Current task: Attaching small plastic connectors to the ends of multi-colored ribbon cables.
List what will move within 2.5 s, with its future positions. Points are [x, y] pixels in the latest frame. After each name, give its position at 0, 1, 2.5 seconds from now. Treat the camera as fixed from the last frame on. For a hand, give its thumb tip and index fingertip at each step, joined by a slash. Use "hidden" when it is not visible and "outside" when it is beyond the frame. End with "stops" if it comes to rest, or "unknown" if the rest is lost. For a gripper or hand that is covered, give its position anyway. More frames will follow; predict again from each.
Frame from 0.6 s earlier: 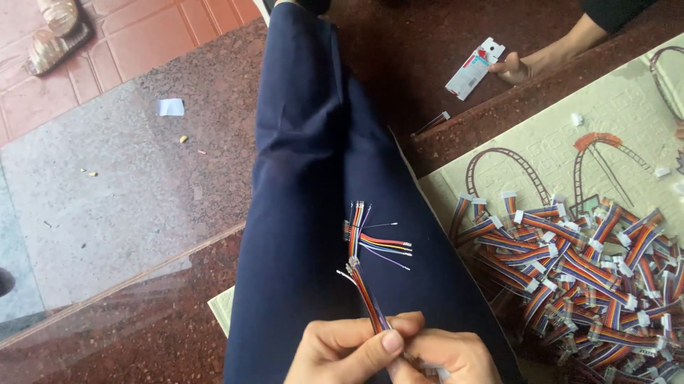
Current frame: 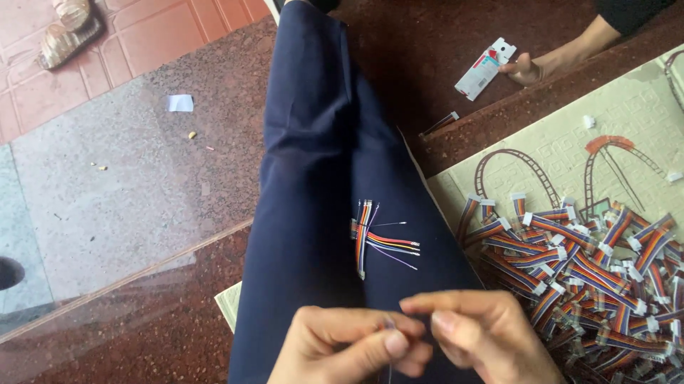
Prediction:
multi-colored ribbon cable: [389, 339] [391, 339] [406, 364]
small white plastic connectors: hidden [453, 325] [451, 359]
left hand: [397, 345]/[415, 329] [403, 347]/[412, 359] [397, 375]/[401, 380]
right hand: [445, 324]/[410, 314] [403, 320]/[388, 338] [410, 327]/[398, 308]

